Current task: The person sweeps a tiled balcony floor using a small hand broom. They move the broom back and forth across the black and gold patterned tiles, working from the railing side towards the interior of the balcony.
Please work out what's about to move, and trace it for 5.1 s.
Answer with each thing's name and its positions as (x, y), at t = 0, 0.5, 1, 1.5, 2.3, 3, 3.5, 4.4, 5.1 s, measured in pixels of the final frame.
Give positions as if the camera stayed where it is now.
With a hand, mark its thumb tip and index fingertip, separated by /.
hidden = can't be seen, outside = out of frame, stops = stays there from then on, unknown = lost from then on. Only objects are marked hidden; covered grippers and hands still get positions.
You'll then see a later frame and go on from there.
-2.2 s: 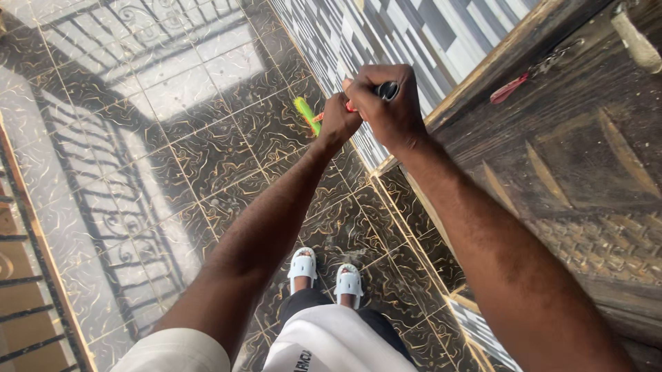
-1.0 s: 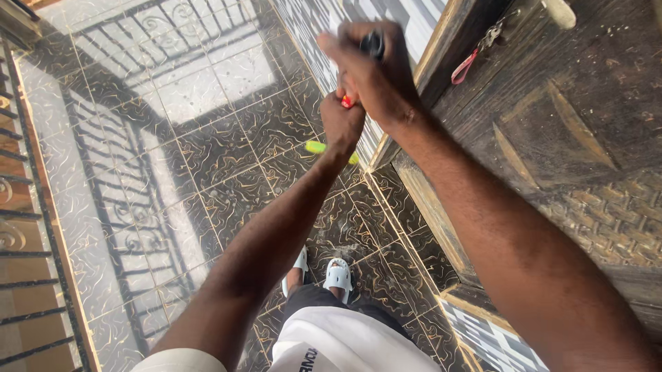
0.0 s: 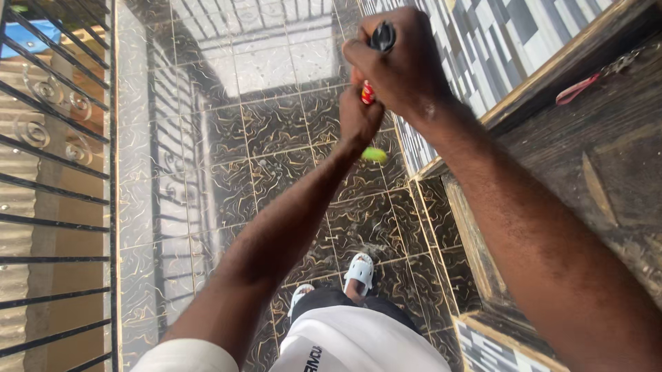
broom with red patterned handle and green head: (367, 97) (347, 168) (326, 159) (343, 221) (408, 294) outside (317, 279) (137, 359) outside
left hand: (384, 91)/(382, 96) (373, 165)/(361, 179) (360, 146)/(356, 162) (373, 215)/(354, 221) (437, 253)/(427, 261) (472, 347)/(461, 354) (348, 246)/(344, 239) (195, 314)/(195, 326) (166, 359)/(171, 340)
right hand: (356, 49)/(365, 66) (318, 117)/(330, 130) (268, 95)/(289, 123) (326, 190)/(337, 210) (396, 308)/(405, 329) (414, 300)/(433, 317) (284, 311)/(302, 328) outside outside

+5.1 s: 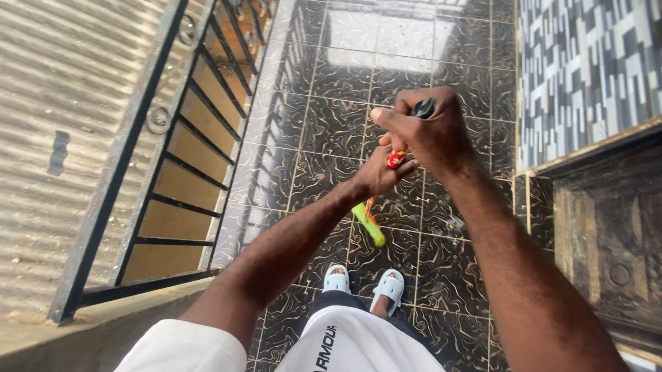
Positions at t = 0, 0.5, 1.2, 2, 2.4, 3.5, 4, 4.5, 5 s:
broom with red patterned handle and green head: (394, 161) (319, 135) (247, 171) (179, 196) (138, 196) (207, 208) (244, 215) (250, 249) (275, 181)
left hand: (418, 165)/(415, 158) (344, 126)/(344, 126) (278, 153)/(276, 164) (209, 182)/(211, 194) (173, 168)/(166, 169) (238, 180)/(234, 187) (269, 192)/(259, 180) (276, 234)/(269, 254) (303, 163)/(300, 155)
right hand: (383, 111)/(398, 131) (307, 120)/(322, 130) (183, 133)/(220, 147) (111, 163)/(135, 175) (9, 175)/(65, 186) (99, 187)/(165, 199) (192, 200)/(216, 215) (204, 197)/(225, 214) (248, 177)/(266, 189)

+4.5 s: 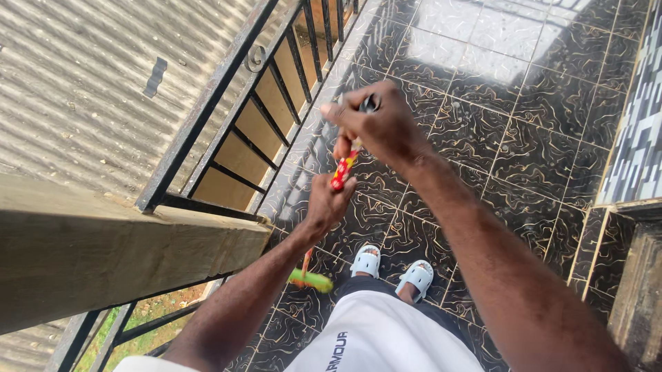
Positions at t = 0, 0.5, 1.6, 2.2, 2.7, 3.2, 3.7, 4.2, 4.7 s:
broom with red patterned handle and green head: (338, 181) (371, 127) (442, 104) (442, 129) (483, 136) (516, 137) (596, 207) outside outside
left hand: (355, 179)/(343, 197) (397, 120)/(395, 112) (452, 105)/(445, 107) (453, 136)/(438, 147) (487, 141)/(463, 157) (530, 142)/(518, 144) (623, 216)/(590, 222) outside outside
right hand: (328, 109)/(340, 132) (359, 108)/(371, 125) (458, 37)/(459, 72) (459, 73)/(461, 92) (542, 46)/(544, 79) (554, 107)/(551, 129) (607, 129)/(626, 149) outside outside

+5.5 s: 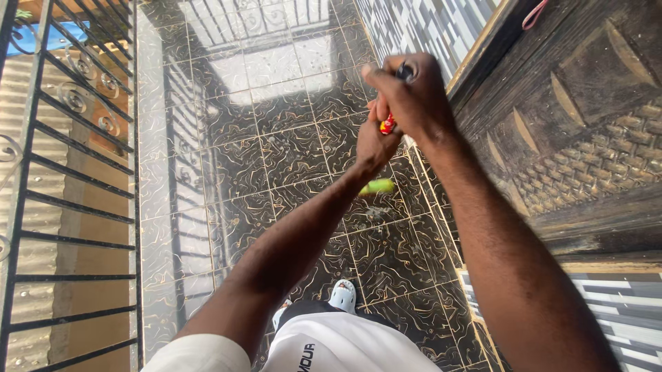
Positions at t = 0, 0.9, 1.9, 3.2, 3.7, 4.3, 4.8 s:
broom with red patterned handle and green head: (387, 127) (436, 165) (459, 177) (519, 108) (577, 23) (587, 128) (568, 156)
left hand: (404, 128)/(395, 129) (456, 156)/(454, 164) (482, 175)/(475, 183) (526, 133)/(505, 139) (580, 50)/(557, 67) (585, 151)/(571, 155) (563, 170)/(543, 177)
right hand: (369, 76)/(384, 96) (418, 62)/(434, 76) (458, 98)/(467, 109) (546, 47)/(549, 62) outside (633, 48)/(625, 62) (622, 84)/(628, 109)

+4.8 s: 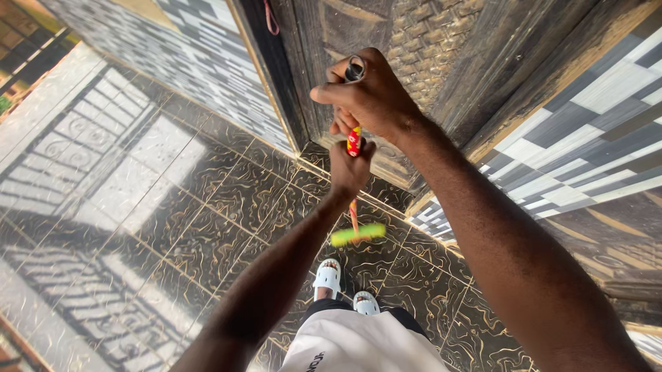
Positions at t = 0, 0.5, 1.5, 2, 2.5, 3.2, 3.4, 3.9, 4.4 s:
broom with red patterned handle and green head: (354, 148) (348, 175) (355, 184) (386, 205) (412, 233) (289, 261) (321, 282) outside (291, 358)
left hand: (370, 145)/(363, 159) (361, 165)/(355, 169) (370, 161)/(358, 161) (400, 193)/(398, 203) (435, 213)/(429, 230) (309, 238)/(306, 236) (339, 265)/(337, 262) (378, 337)/(357, 311) (310, 309)/(305, 307)
right hand: (321, 95)/(341, 110) (345, 157)/(356, 167) (329, 159)/(356, 160) (371, 184)/(382, 191) (357, 207)/(379, 210) (284, 296)/(295, 300) (303, 306)/(322, 313) outside outside

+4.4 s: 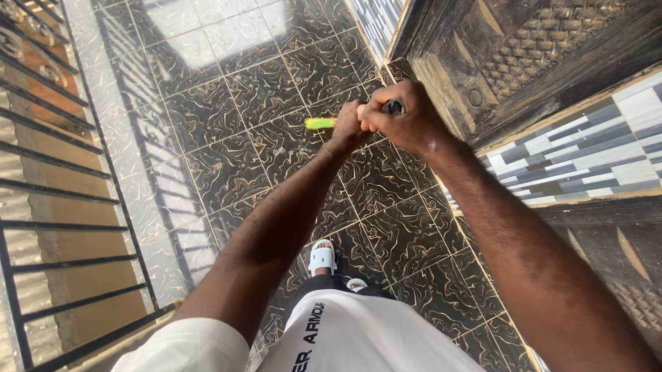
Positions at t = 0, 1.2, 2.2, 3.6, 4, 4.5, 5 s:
broom with red patterned handle and green head: (362, 117) (376, 192) (470, 265) (591, 173) (518, 131) (607, 181) (646, 160)
left hand: (377, 118)/(372, 116) (384, 175)/(381, 169) (483, 231)/(465, 250) (588, 154)/(560, 170) (509, 128)/(503, 122) (618, 175)/(590, 188) (618, 158)/(602, 153)
right hand: (367, 107)/(371, 119) (385, 200)/(398, 206) (454, 241)/(478, 252) (653, 104)/(654, 137) (563, 136)/(571, 145) (633, 135)/(639, 146) outside

